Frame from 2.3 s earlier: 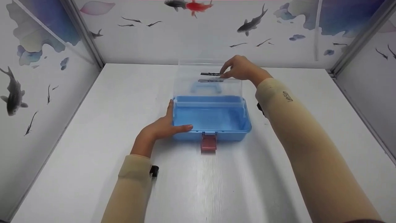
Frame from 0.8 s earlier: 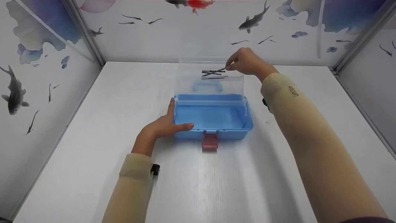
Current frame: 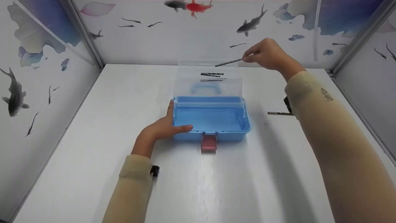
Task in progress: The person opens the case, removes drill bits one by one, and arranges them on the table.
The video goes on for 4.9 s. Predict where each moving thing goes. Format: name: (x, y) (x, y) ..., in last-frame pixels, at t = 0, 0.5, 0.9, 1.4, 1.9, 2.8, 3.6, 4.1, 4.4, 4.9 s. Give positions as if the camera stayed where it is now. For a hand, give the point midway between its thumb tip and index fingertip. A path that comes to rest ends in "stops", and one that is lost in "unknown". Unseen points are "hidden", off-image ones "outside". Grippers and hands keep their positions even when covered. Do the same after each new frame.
long silver drill bit: (230, 63) (246, 65) (258, 73) (275, 92) (282, 109) (282, 118) stops
right hand: (246, 62) (263, 64) (274, 73) (291, 92) (297, 109) (296, 120) (295, 121) (292, 119) (295, 111) (291, 95)

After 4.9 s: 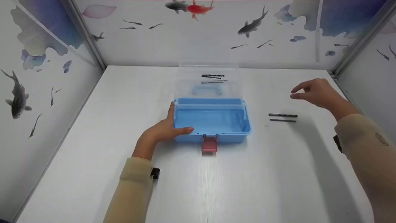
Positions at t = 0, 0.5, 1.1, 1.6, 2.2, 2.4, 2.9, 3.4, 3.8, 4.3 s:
short silver drill bit: (212, 82) (212, 82) (212, 82) (212, 82) (212, 82) (212, 82) (212, 82) (212, 80) (215, 77) (219, 73)
right hand: (292, 97) (282, 84) (270, 69) (250, 65) (226, 76) (222, 80) (222, 82) (223, 80) (227, 79) (230, 75)

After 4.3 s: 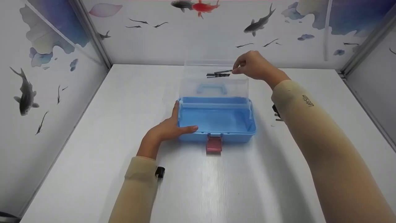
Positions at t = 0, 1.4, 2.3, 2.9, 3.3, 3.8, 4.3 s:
short silver drill bit: (225, 71) (247, 71) (272, 85) (282, 96) (284, 105) (286, 112) (287, 116)
right hand: (235, 74) (259, 74) (284, 89) (294, 100) (297, 108) (298, 114) (298, 118)

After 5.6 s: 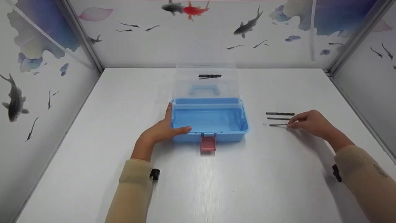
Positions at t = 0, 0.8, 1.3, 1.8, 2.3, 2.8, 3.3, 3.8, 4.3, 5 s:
right hand: (288, 126) (287, 125) (288, 125) (288, 125) (293, 117) (292, 105) (287, 93) (273, 78) (254, 69) (228, 70)

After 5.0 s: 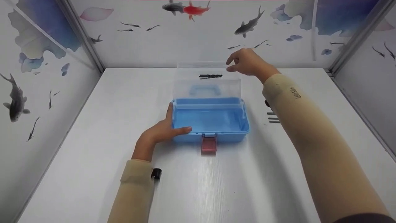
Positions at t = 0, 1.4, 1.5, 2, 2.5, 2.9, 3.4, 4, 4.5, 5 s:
black drill bit with silver shank: (211, 76) (211, 76) (211, 76) (212, 77) (216, 69) (219, 56) (236, 58) (264, 81) (275, 96) (280, 108)
right hand: (229, 69) (222, 79) (223, 79) (224, 80) (228, 72) (234, 61) (251, 63) (278, 86) (289, 100) (293, 110)

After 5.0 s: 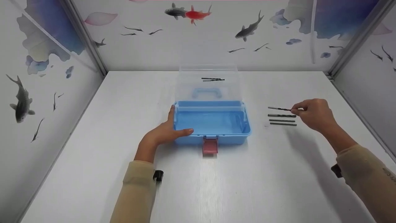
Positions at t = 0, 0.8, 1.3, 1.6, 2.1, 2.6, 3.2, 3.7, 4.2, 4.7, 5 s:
black drill bit with silver shank: (280, 109) (282, 125) (282, 126) (283, 129) stops
right hand: (293, 112) (296, 126) (294, 128) (296, 130) (295, 131) (296, 132) (295, 132) (297, 126) (297, 110) (286, 91) (273, 79)

